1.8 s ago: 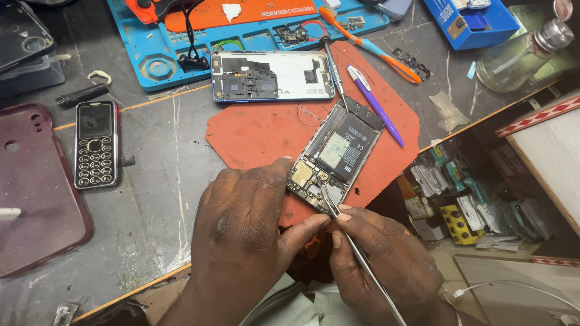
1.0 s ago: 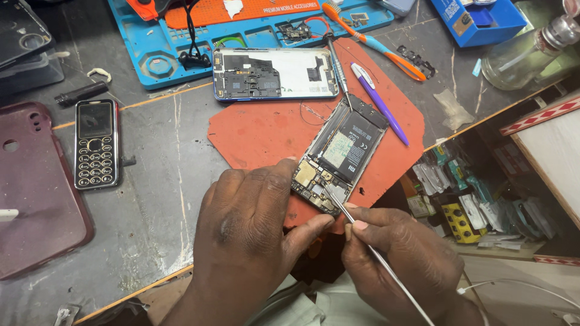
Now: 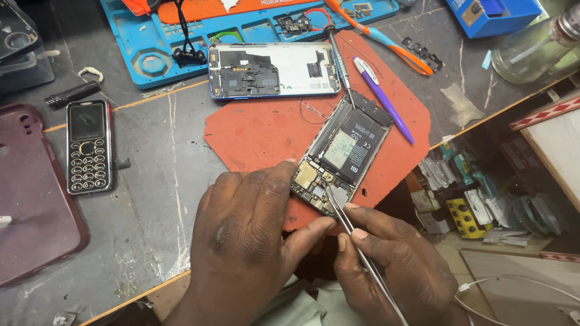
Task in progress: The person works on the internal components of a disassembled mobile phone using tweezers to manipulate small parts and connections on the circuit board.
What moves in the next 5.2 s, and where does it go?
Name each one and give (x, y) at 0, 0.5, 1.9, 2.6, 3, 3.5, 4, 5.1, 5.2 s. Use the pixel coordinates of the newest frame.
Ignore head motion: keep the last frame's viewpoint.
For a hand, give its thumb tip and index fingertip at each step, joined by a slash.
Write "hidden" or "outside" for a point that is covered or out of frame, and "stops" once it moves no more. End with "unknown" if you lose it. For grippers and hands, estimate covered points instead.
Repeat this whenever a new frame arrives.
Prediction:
metal curved tweezers: (367, 261) (360, 262) (363, 263) (362, 264) (354, 266) (422, 220) (433, 205) (430, 166) (430, 156)
right hand: (339, 236)/(359, 233) (335, 238)/(352, 237) (335, 237)/(353, 231) (337, 239)/(351, 237) (334, 245)/(348, 243) (387, 216)/(395, 199) (387, 208)/(391, 192) (389, 183)/(394, 171) (389, 178)/(392, 164)

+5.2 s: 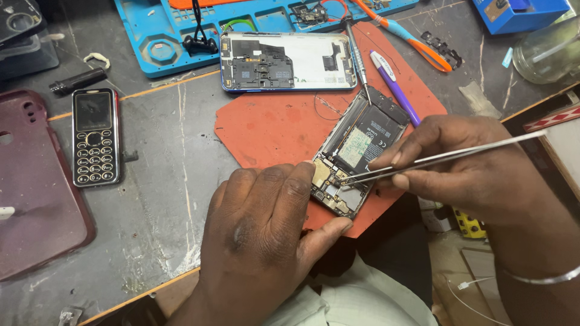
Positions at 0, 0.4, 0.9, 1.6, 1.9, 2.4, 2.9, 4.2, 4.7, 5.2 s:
metal curved tweezers: (446, 158) (441, 144) (442, 145) (448, 118) (448, 117) (430, 112) (419, 100) (474, 223) (482, 216) (468, 221)
opened smartphone with exposed battery and circuit board: (358, 152) (358, 152) (358, 152) (358, 152) (358, 152) (358, 152) (358, 152) (358, 152) (357, 137) (359, 135)
blue phone back cover with silver inside and black plate: (288, 62) (288, 62) (288, 62) (288, 62) (288, 62) (288, 62) (288, 62) (288, 62) (271, 19) (292, 6)
left hand: (342, 229)/(308, 168) (339, 230)/(308, 169) (339, 232)/(307, 171) (336, 234)/(307, 168) (335, 231)/(304, 168) (337, 228)/(302, 160) (342, 226)/(305, 155) (368, 207)/(321, 203) (382, 116)/(335, 75) (383, 114)/(325, 51)
right hand: (401, 179)/(405, 165) (398, 172)/(402, 162) (397, 171)/(403, 162) (395, 163)/(399, 155) (394, 166)/(399, 155) (396, 157)/(394, 149) (388, 157)/(390, 146) (428, 216)/(435, 205) (439, 204)/(430, 182) (418, 212)/(425, 188)

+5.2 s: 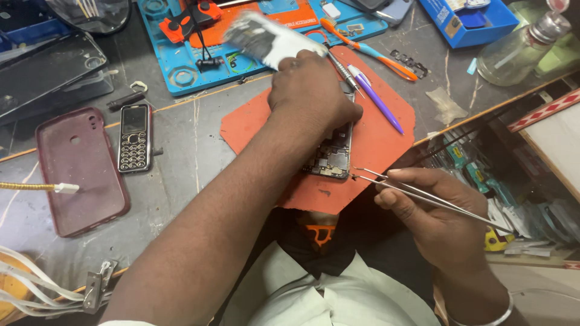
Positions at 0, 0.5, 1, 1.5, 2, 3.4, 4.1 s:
metal curved tweezers: (431, 199) (437, 217) (448, 243) (465, 239) (419, 196) (379, 170) (373, 166)
opened smartphone with exposed battery and circuit board: (332, 134) (330, 134) (325, 155) (287, 141) (263, 117) (264, 105) (263, 106)
blue phone back cover with silver inside and black plate: (275, 43) (279, 46) (276, 55) stops
left hand: (355, 117)/(304, 73) (350, 114)/(291, 46) (347, 145)/(304, 82) (278, 102)/(262, 95) (253, 128)/(219, 106) (266, 126)/(217, 91) (264, 127)/(218, 92)
right hand: (389, 195)/(395, 175) (398, 215)/(401, 194) (408, 241)/(410, 217) (423, 237)/(425, 215) (373, 191)/(376, 168) (332, 162)/(334, 145) (330, 160)/(331, 145)

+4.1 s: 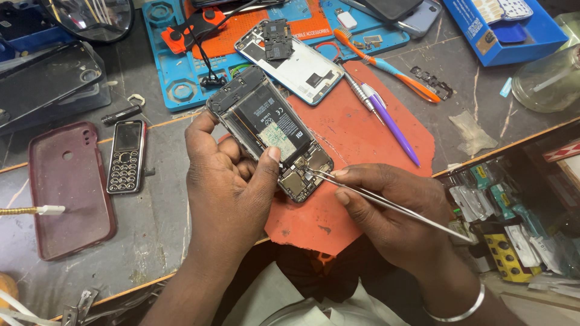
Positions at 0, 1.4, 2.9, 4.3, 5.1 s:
metal curved tweezers: (390, 205) (396, 179) (385, 214) (367, 251) (367, 250)
left hand: (271, 151)/(222, 109) (269, 151)/(225, 108) (274, 149)/(226, 110) (280, 160)/(263, 136) (278, 162)/(261, 137)
right hand: (342, 192)/(344, 175) (338, 182)/(336, 171) (333, 193)/(339, 179) (332, 207)/(343, 191) (332, 200)/(339, 186)

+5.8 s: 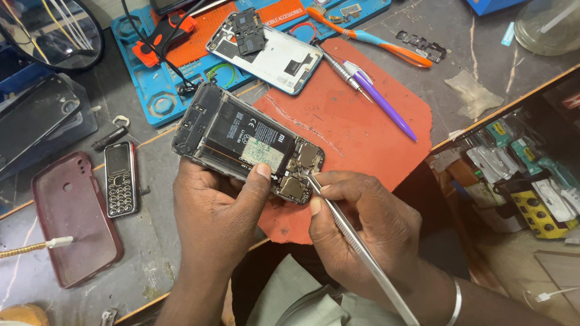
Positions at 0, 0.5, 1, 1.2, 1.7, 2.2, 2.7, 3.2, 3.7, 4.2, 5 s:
metal curved tweezers: (363, 254) (354, 253) (359, 253) (363, 253) (368, 254) (386, 243) (391, 236) (391, 226) (393, 228) (393, 245) (393, 244)
opened smartphone with exposed battery and circuit board: (249, 143) (248, 147) (237, 204) (239, 206) (239, 207) (238, 210) (239, 212) (237, 213) (238, 215) (234, 216) (248, 195)
left hand: (263, 167)/(240, 141) (266, 177)/(258, 161) (271, 216)/(259, 198) (274, 219)/(267, 199) (273, 220)/(269, 200) (274, 222)/(269, 202) (276, 225)/(269, 200) (273, 226)/(267, 204) (273, 228)/(267, 206) (270, 229)/(262, 208) (269, 214)/(263, 199)
right hand: (315, 202)/(328, 190) (316, 204)/(329, 191) (314, 213)/(326, 197) (316, 213)/(329, 199) (318, 212)/(328, 197) (325, 211)/(325, 197) (329, 206)/(328, 197) (332, 204)/(324, 191) (331, 207)/(326, 187) (324, 211)/(328, 197) (347, 224)/(345, 200)

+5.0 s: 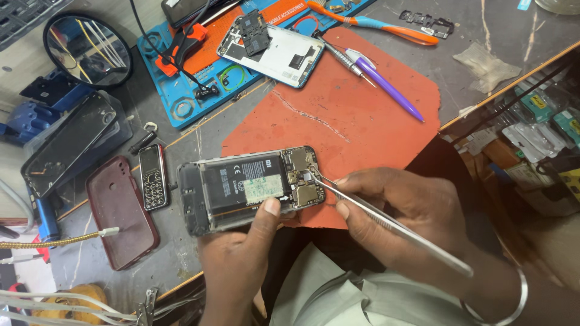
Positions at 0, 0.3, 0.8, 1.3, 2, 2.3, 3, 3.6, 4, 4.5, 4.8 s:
metal curved tweezers: (393, 225) (375, 250) (377, 251) (372, 251) (370, 250) (373, 251) (387, 241) (393, 229) (392, 217) (398, 208) (397, 198)
opened smartphone with exposed battery and circuit board: (251, 189) (248, 201) (249, 201) (248, 201) (248, 202) (249, 202) (252, 201) (252, 211) stops
left hand: (272, 205)/(266, 192) (276, 212)/(261, 194) (277, 212)/(265, 194) (276, 211)/(263, 194) (277, 212)/(266, 195) (278, 213)/(266, 195) (282, 212)/(275, 195) (281, 223)/(269, 199) (280, 225)/(269, 202) stops
right hand: (346, 209)/(343, 186) (330, 224)/(336, 199) (332, 221)/(336, 197) (330, 222)/(337, 200) (330, 224)/(337, 204) (331, 221)/(337, 204) (341, 215)/(345, 202) (351, 218)/(351, 210) (351, 211)/(352, 197) (351, 205)/(353, 192) (349, 194)/(349, 184)

